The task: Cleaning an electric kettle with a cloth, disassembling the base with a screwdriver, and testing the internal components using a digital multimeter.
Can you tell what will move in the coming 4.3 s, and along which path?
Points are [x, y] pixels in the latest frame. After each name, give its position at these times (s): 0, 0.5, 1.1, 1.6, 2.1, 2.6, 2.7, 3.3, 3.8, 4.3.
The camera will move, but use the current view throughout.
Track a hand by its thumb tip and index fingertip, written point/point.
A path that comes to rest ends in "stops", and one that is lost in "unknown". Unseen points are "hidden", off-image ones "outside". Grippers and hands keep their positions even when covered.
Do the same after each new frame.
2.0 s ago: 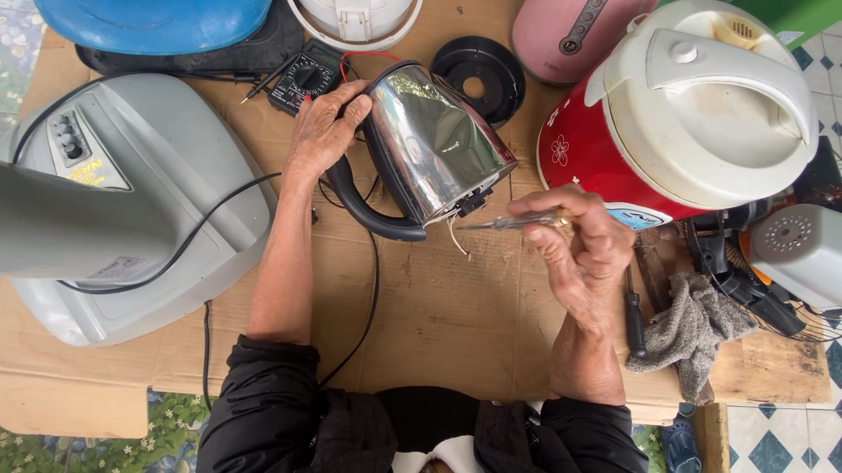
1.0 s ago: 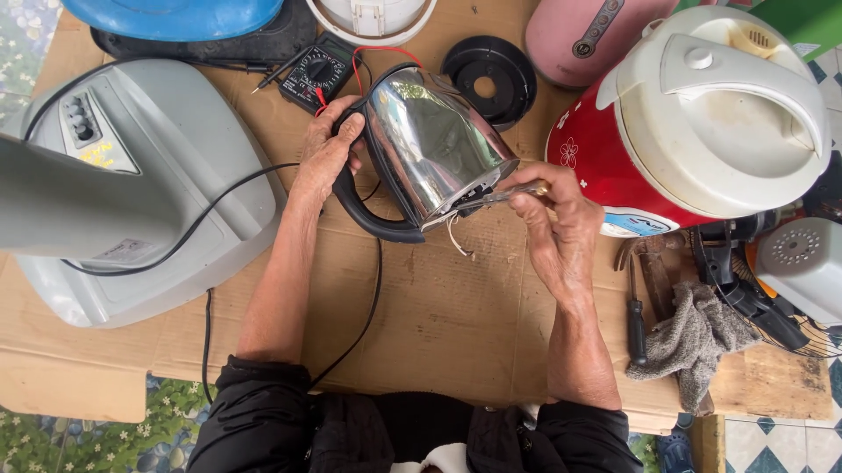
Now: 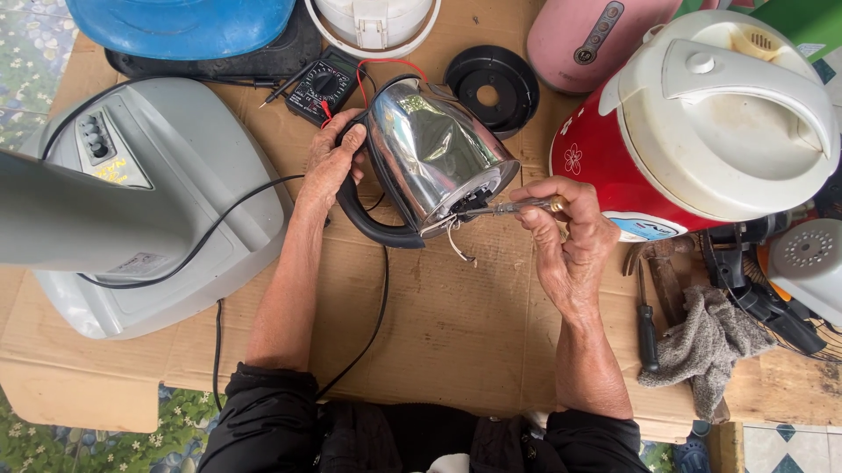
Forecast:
clear-handled tester screwdriver: [516, 206] [511, 207] [505, 213] [496, 210] [499, 210] [493, 212] [492, 215] [485, 215] [492, 219] [492, 219]
right hand: [526, 202]/[534, 190] [517, 203]/[525, 191] [506, 210]/[514, 197] [498, 210]/[501, 198] [501, 204]/[508, 199] [495, 206]/[501, 200] [496, 208]/[500, 201] [480, 213]/[481, 207] [495, 215]/[492, 210] [495, 214]/[495, 209]

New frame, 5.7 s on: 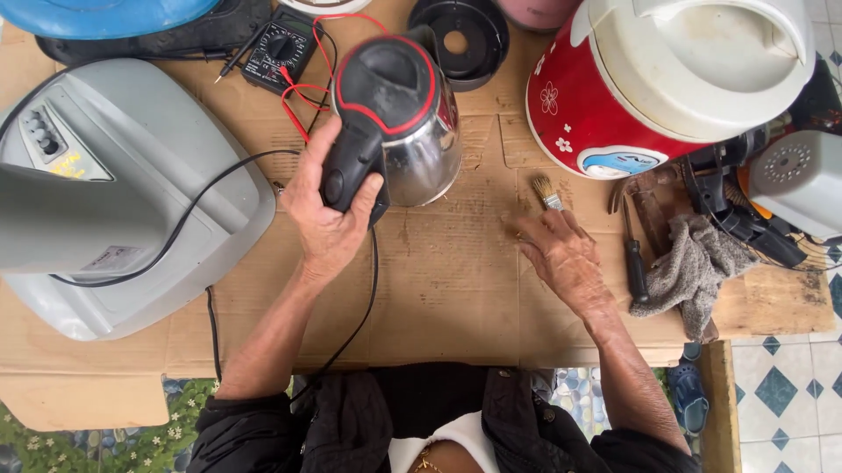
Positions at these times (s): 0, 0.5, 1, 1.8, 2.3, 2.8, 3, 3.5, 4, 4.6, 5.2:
stainless steel electric kettle: [397, 125] [433, 146] [429, 144] [364, 124] [316, 114] [352, 123] [360, 131] [355, 131] [346, 117] [349, 110] [350, 117]
clear-handled tester screwdriver: hidden [525, 242] [525, 242] [525, 242] [525, 242] [525, 242] [525, 242] [525, 242] [525, 242] [525, 242] [600, 229]
round black kettle base cover: [460, 39] [455, 37] [455, 37] [451, 62] [456, 131] [460, 180] stops
left hand: [378, 172]/[331, 119] [424, 208]/[409, 171] [415, 209]/[398, 172] [334, 172]/[284, 127] [212, 154]/[203, 133] [264, 146]/[266, 152] [271, 148]/[274, 159] [270, 151]/[273, 156] [299, 174]/[254, 141] [364, 231]/[294, 148] [410, 222]/[390, 205]
right hand: [523, 240]/[515, 222] [510, 51]/[500, 29] [505, 52]/[497, 38] [506, 80]/[511, 65] [500, 135]/[499, 132] [515, 227]/[512, 223] [485, 263]/[485, 262] [484, 248]/[488, 236] [559, 245]/[575, 233] [588, 244]/[597, 238] [579, 240]/[582, 216]

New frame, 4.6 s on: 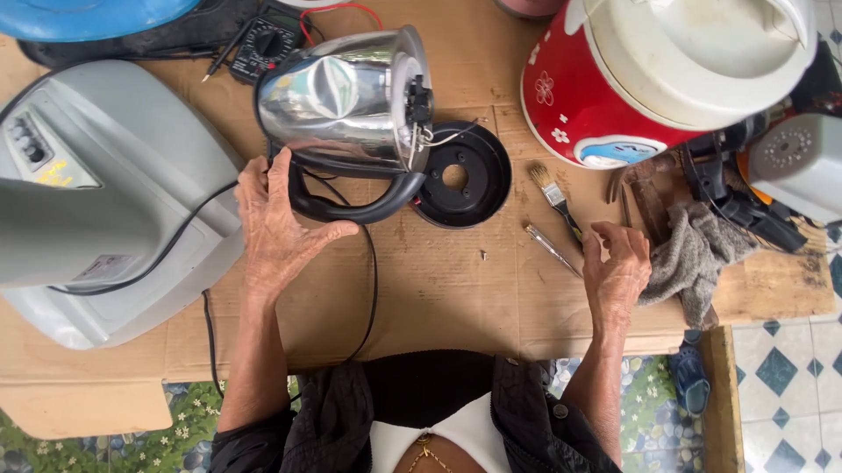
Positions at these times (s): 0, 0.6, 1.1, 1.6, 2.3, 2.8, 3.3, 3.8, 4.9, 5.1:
stainless steel electric kettle: [342, 108] [344, 114] [361, 138] [365, 140] [364, 135] [379, 123] [451, 45] [450, 59] [443, 60] [442, 62]
clear-handled tester screwdriver: [553, 248] [597, 226] [468, 163] [446, 166] [521, 202] [545, 222] hidden hidden hidden hidden
left hand: [362, 230]/[287, 148] [408, 219]/[387, 202] [406, 248]/[388, 228] [409, 249]/[392, 227] [404, 248]/[390, 225] [396, 246]/[381, 222] [431, 165]/[420, 131] [428, 168]/[419, 132] [426, 174]/[415, 138] [428, 178]/[414, 144]
right hand: [588, 234]/[596, 228] [579, 232]/[582, 208] [497, 190]/[511, 175] [475, 194]/[484, 182] [554, 195]/[561, 183] [560, 209]/[571, 200] [529, 204]/[515, 184] [504, 229]/[506, 216] [507, 237]/[520, 219] [505, 239]/[517, 219]

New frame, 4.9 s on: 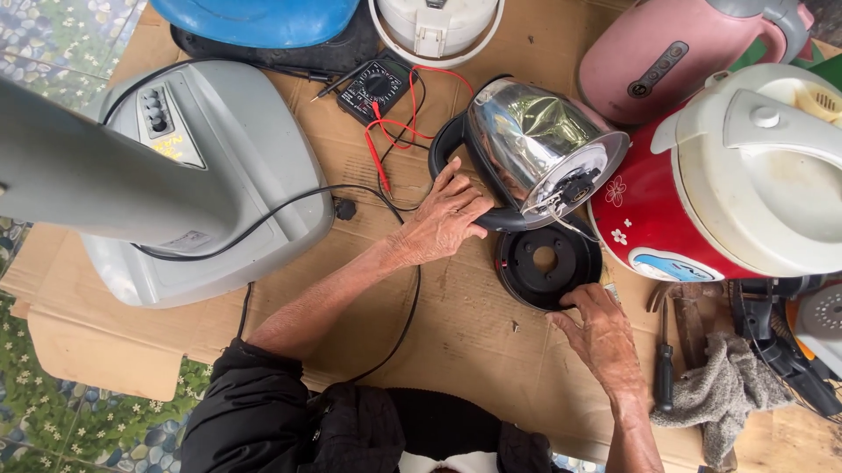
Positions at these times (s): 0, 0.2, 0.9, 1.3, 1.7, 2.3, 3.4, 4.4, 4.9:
black digital multimeter: [376, 88] [376, 88] [376, 88] [376, 88] [376, 88] [376, 88] [380, 89] [353, 109] [353, 109]
red multimeter probe: [378, 163] [378, 163] [378, 163] [378, 163] [378, 163] [378, 163] [378, 163] [214, 386] [320, 326]
black multimeter probe: [339, 81] [339, 81] [339, 81] [339, 81] [317, 103] [409, 146] [560, 238] [633, 227] [590, 213]
left hand: [490, 238]/[490, 202] [491, 242]/[487, 208] [467, 241]/[465, 197] [363, 92]/[366, 59] [352, 99]/[364, 76] [438, 195]/[449, 195] [381, 139]/[392, 129] [33, 419]/[195, 307] [300, 276]/[319, 229]
right hand: [547, 317]/[564, 303] [545, 318]/[561, 302] [552, 317]/[567, 293] [531, 332]/[542, 299] [542, 340]/[548, 312] [545, 299]/[528, 273] [534, 227]/[531, 221] [626, 215]/[625, 202] [579, 222]/[593, 177]

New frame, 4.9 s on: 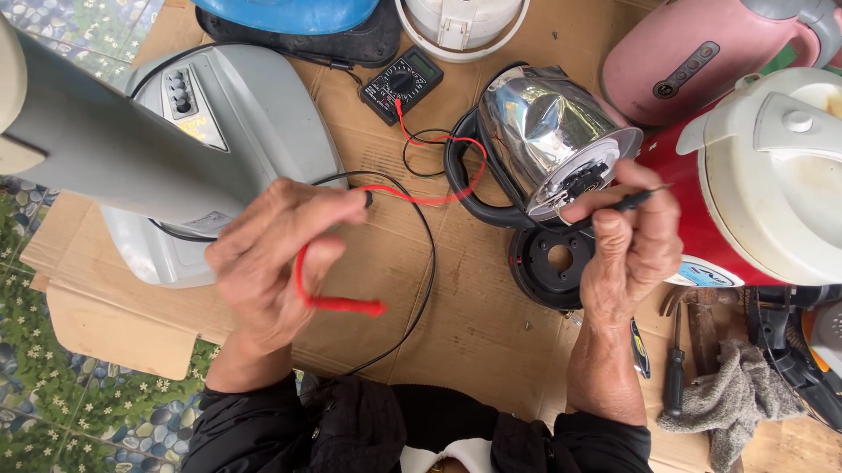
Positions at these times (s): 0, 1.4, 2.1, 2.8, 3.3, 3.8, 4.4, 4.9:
black digital multimeter: [401, 84] [411, 77] [387, 79] [401, 123] [395, 79] [395, 118] [408, 131] [412, 150]
red multimeter probe: [345, 306] [360, 329] stops
black multimeter probe: [629, 202] [431, 270] [465, 272] [544, 261] [465, 275] [524, 267] [507, 289] [452, 276]
left hand: [336, 251]/[355, 206] [415, 101]/[391, 59] [402, 119]/[357, 59] [419, 181]/[385, 79] [424, 114]/[379, 56] [410, 145]/[373, 111] [428, 165]/[384, 117] [434, 180]/[397, 142]
right hand: [610, 214]/[626, 169] [425, 268]/[433, 260] [443, 272]/[439, 259] [514, 270]/[514, 252] [441, 286]/[430, 271] [502, 277]/[486, 250] [492, 295]/[481, 274] [437, 301]/[434, 265]

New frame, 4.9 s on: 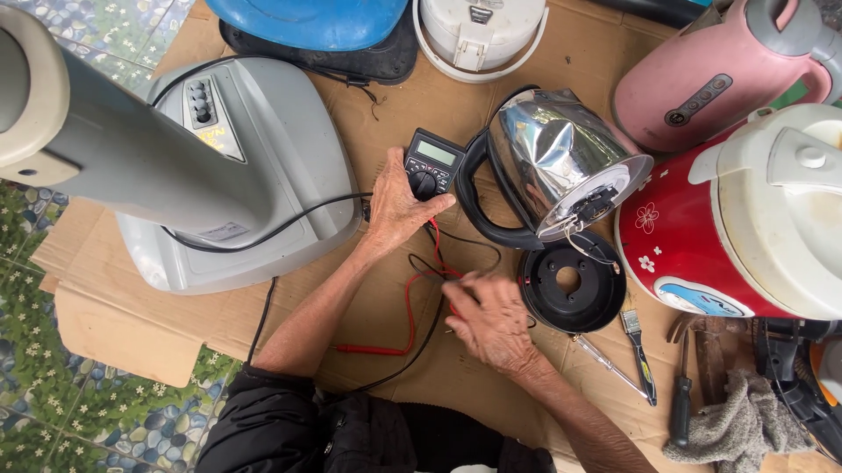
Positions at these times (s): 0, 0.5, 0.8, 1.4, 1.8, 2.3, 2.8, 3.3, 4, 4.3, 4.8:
black digital multimeter: [428, 171] [432, 189] [437, 191] [454, 206] [456, 208] [456, 214] [454, 214] [449, 211] [427, 194] [419, 189] [413, 174]
black multimeter probe: [463, 297] [490, 305] hidden hidden hidden hidden hidden hidden hidden hidden hidden
left hand: [448, 200]/[413, 161] [455, 208]/[432, 173] [456, 203]/[443, 167] [440, 208]/[464, 171] [421, 188]/[467, 157] [426, 195]/[472, 169] [422, 191]/[474, 168] [422, 185]/[462, 189] [404, 160]/[451, 173] [400, 158]/[442, 168] [401, 151]/[410, 136]
right hand: [447, 321]/[445, 285] [496, 267]/[493, 268] [438, 215]/[442, 207] [450, 218]/[465, 216] [451, 219]/[466, 217] [453, 222]/[461, 220] [445, 226]/[459, 224] [441, 227]/[455, 225] [453, 225]/[461, 207] [449, 231]/[464, 195] [442, 241]/[459, 203]

